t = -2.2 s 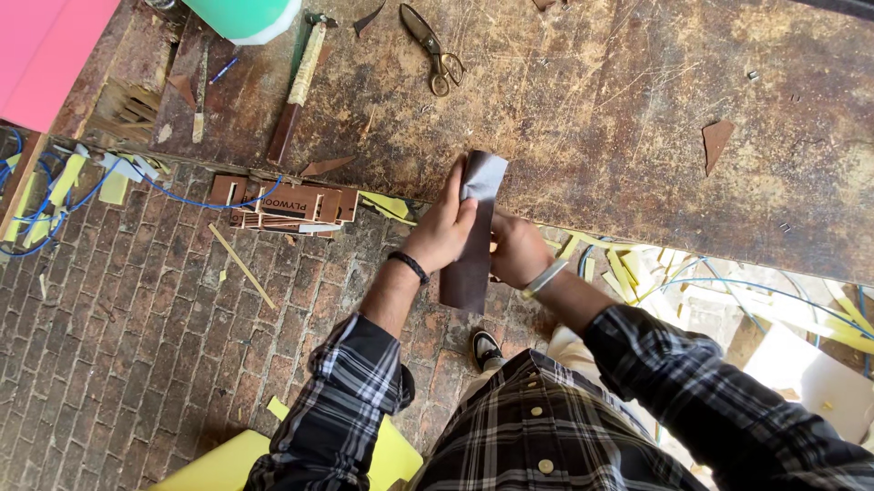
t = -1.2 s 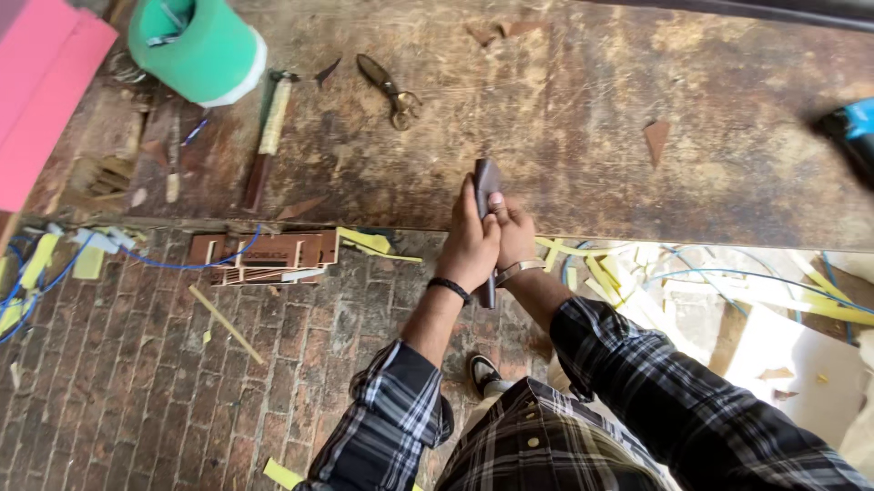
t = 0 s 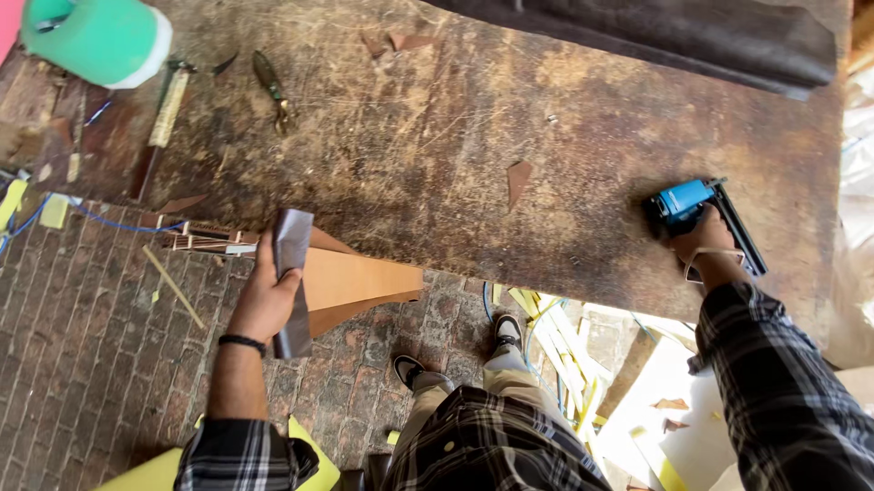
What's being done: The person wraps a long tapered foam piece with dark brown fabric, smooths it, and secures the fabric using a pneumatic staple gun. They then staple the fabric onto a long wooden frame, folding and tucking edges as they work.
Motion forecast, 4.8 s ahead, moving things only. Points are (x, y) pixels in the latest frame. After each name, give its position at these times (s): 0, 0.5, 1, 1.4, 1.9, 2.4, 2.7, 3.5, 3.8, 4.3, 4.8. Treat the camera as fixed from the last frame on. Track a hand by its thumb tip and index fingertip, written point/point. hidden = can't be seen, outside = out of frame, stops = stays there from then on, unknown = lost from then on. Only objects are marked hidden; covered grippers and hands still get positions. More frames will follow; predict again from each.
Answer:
long tapered wooden panel wrapped in dark brown fabric: (335, 281) (349, 278) (341, 291) (332, 280) (361, 284) (351, 246) (360, 245) (367, 255) (375, 260) (346, 256) (323, 257)
blue pneumatic staple gun: (703, 218) (428, 270) (332, 266) (361, 265) (427, 259) (439, 270) (447, 269) (444, 274) (438, 274) (422, 278) (471, 222)
left hand: (299, 268)/(272, 218) (323, 266)/(295, 211) (321, 275)/(297, 224) (309, 269)/(282, 222) (354, 269)/(348, 239) (427, 285)/(404, 240) (426, 282)/(403, 258) (409, 272)/(426, 286) (408, 272)/(425, 307) (384, 266)/(409, 274) (365, 259)/(370, 234)
right hand: (665, 233)/(709, 203) (449, 286)/(456, 272) (378, 274)/(385, 256) (395, 273)/(395, 263) (466, 243)/(442, 240) (465, 247)/(440, 242) (464, 253)/(439, 246) (464, 271)/(440, 269) (462, 268)/(449, 282) (442, 267)/(419, 274) (447, 246)/(460, 202)

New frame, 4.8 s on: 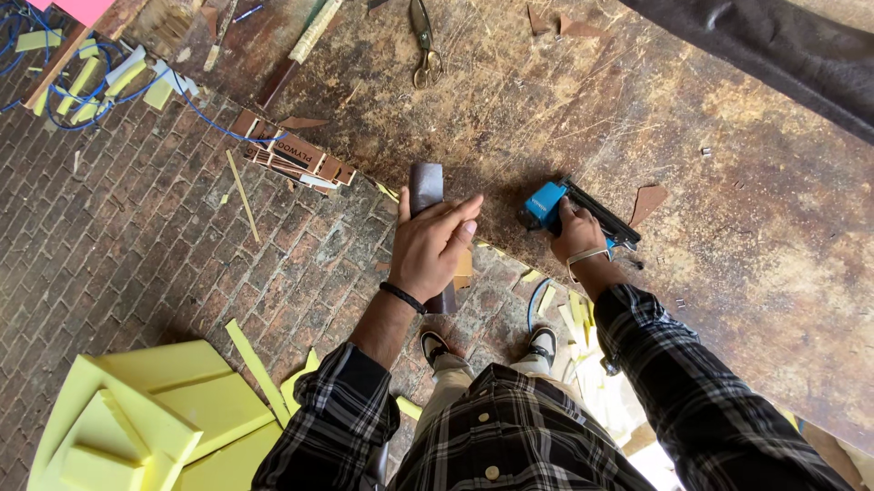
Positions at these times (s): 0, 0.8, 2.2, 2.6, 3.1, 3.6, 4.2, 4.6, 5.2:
long tapered wooden panel wrapped in dark brown fabric: (430, 205) (444, 232) (422, 241) (421, 249) (410, 231) (410, 239) (411, 234) (418, 242) (591, 300)
blue pneumatic staple gun: (576, 214) (580, 225) (513, 214) (456, 215) (449, 244) (456, 231) (564, 209) (610, 181) (610, 181)
left hand: (470, 218)/(480, 196) (405, 198)/(428, 178) (407, 224)/(387, 175) (406, 227)/(388, 175) (405, 217)/(385, 171) (401, 206)/(383, 168) (403, 210)/(385, 168) (417, 239)/(424, 187) (419, 291)/(457, 229)
right hand: (537, 231)/(564, 191) (462, 200)/(443, 206) (512, 237)/(521, 224) (475, 243)/(480, 239) (469, 271)/(472, 262) (472, 260)/(480, 250) (545, 239)/(551, 203) (419, 280)/(446, 211) (562, 296)/(586, 269)

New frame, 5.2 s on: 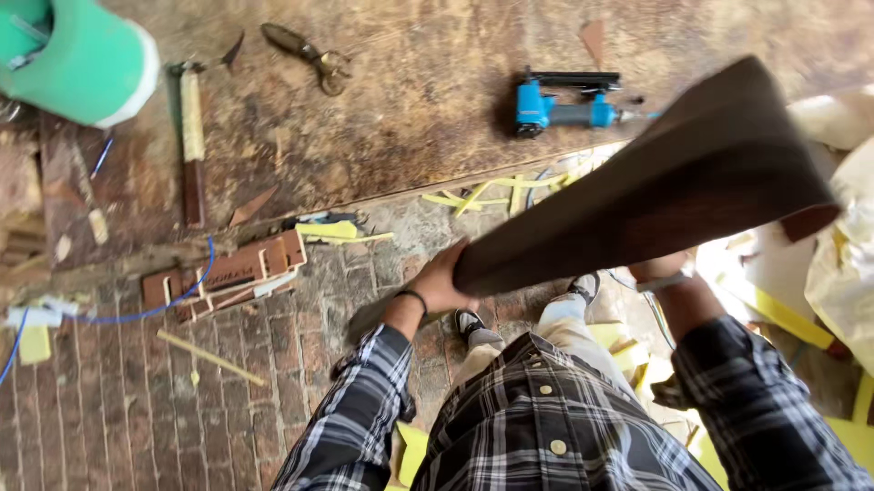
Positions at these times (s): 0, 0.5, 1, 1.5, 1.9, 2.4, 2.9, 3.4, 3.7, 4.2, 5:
long tapered wooden panel wrapped in dark brown fabric: (635, 207) (549, 284) (587, 296) (547, 291) (536, 261) (485, 225) (464, 224) (486, 213) (480, 206) (478, 203) (447, 216)
left hand: (478, 309)/(466, 235) (544, 313)/(521, 252) (430, 354)/(453, 298) (599, 347)/(594, 319) (526, 234)/(553, 177) (451, 207)/(467, 178) (465, 221)/(442, 188) (486, 220)/(452, 187) (482, 215)/(453, 184) (476, 206)/(456, 185) (460, 202)/(474, 165)
right hand: (611, 220)/(610, 188) (610, 273)/(557, 278) (631, 263)/(612, 266) (576, 265)/(564, 270) (540, 277)/(544, 225) (516, 199)/(515, 176) (503, 206)/(497, 183) (525, 175)/(511, 171) (514, 218)/(510, 190) (503, 199)/(515, 182) (475, 187)/(471, 179)

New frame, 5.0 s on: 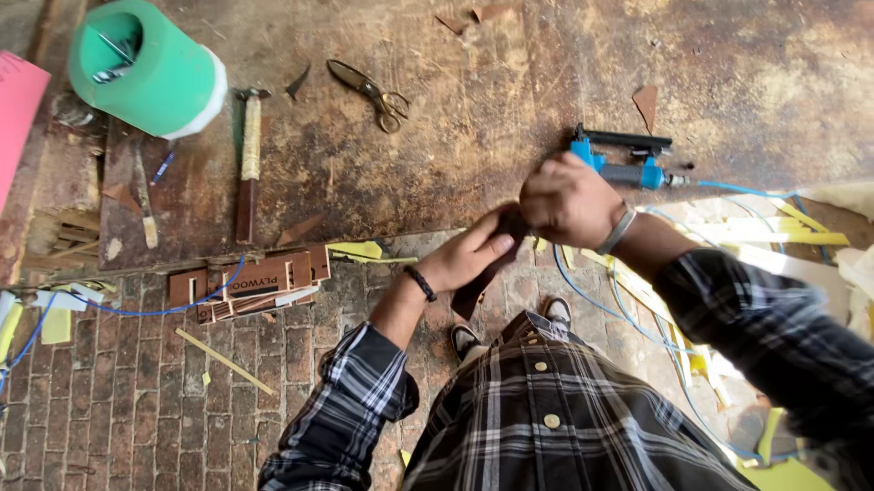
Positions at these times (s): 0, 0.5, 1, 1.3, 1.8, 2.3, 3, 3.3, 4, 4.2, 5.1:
long tapered wooden panel wrapped in dark brown fabric: (498, 252) (507, 256) (487, 252) (495, 262) (509, 264) (518, 269) (497, 279) (501, 285) (469, 274) (470, 272) (495, 288)
blue pneumatic staple gun: (621, 161) (621, 161) (621, 161) (621, 161) (621, 161) (621, 161) (581, 215) (583, 222) (553, 271) (549, 273) (569, 273)
left hand: (512, 240)/(524, 209) (503, 241)/(493, 204) (469, 213)/(464, 184) (497, 226)/(476, 191) (481, 223)/(500, 224) (522, 253)/(472, 226) (480, 273)/(444, 233) (486, 269)/(450, 225) (464, 270)/(436, 232) (468, 256)/(437, 230) (490, 279)/(455, 254)
right hand: (528, 228)/(527, 220) (528, 207)/(508, 215) (508, 212)/(493, 221) (503, 217)/(488, 228) (513, 215)/(503, 233) (519, 216)/(508, 235) (564, 244)/(559, 229) (556, 253)/(546, 232) (546, 295)/(536, 276) (540, 295)/(530, 277) (564, 294)/(565, 276)

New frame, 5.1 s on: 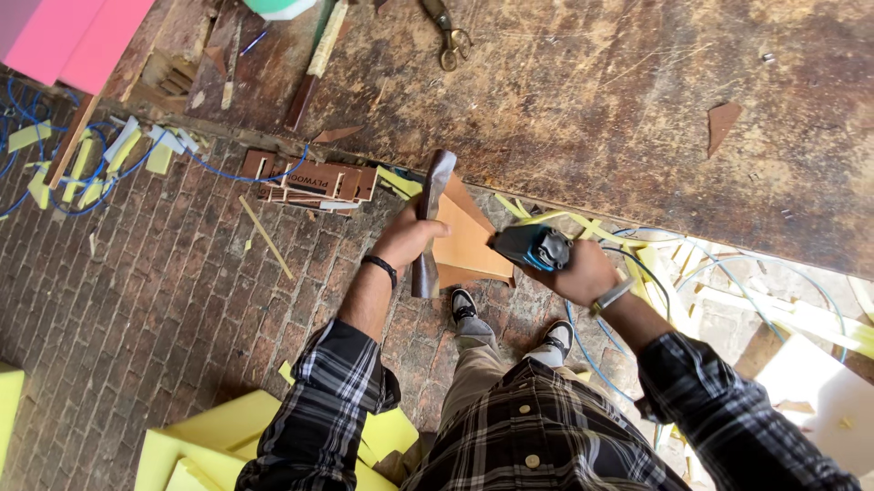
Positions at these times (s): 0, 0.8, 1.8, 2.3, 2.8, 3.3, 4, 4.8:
long tapered wooden panel wrapped in dark brown fabric: (457, 239) (704, 281) (590, 89) (589, 67) (564, 49) (566, 50) (585, 70) (590, 84)
blue pneumatic staple gun: (533, 250) (585, 354) (526, 71) (532, 72) (532, 72) (532, 72) (501, 47) (428, 112)
left hand: (450, 226)/(436, 192) (409, 128)/(411, 130) (435, 147)/(445, 159) (443, 145)/(452, 153) (443, 141)/(446, 135) (433, 131)/(443, 147) (450, 150)/(453, 156) (456, 157)/(464, 153)
right hand: (526, 271)/(542, 255) (565, 360)/(587, 371) (505, 95)/(509, 53) (449, 122)/(443, 112) (432, 123)/(430, 105) (439, 140)/(440, 136) (506, 85)/(525, 44) (443, 150)/(455, 156)

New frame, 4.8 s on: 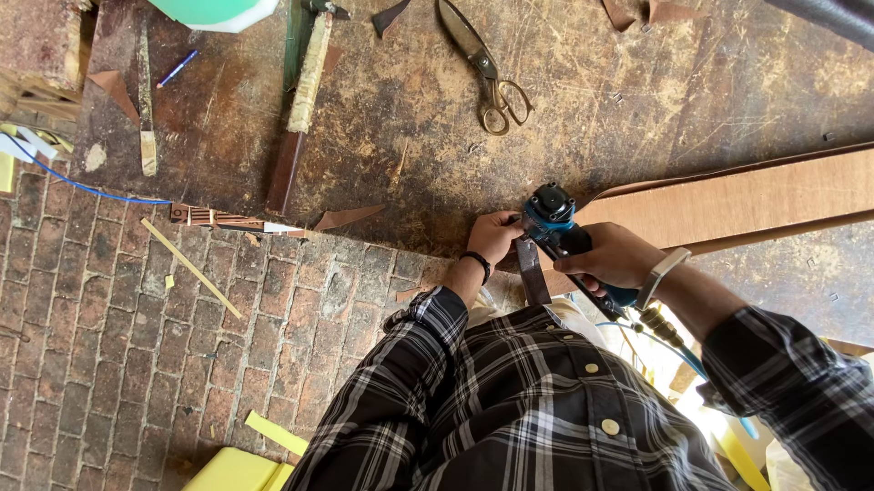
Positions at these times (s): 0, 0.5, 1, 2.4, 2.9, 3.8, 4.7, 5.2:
long tapered wooden panel wrapped in dark brown fabric: (744, 205) (769, 191) (762, 188) (770, 164) (738, 187) (706, 191) (812, 222) (810, 239)
blue pneumatic staple gun: (563, 235) (677, 182) (687, 184) (687, 184) (643, 203) (509, 242) (672, 373) (790, 395)
left hand: (523, 227)/(528, 220) (499, 191)/(494, 183) (516, 233)/(501, 241) (499, 216)/(514, 165) (495, 212)/(506, 172) (497, 204)/(510, 170) (656, 243)/(680, 210) (601, 259)/(637, 191)
right hand: (565, 270)/(577, 274) (645, 214)/(670, 170) (524, 220)/(514, 201) (522, 214)/(516, 211) (601, 231)/(640, 197) (486, 272)/(499, 289) (612, 372)/(619, 381) (714, 392)/(762, 377)

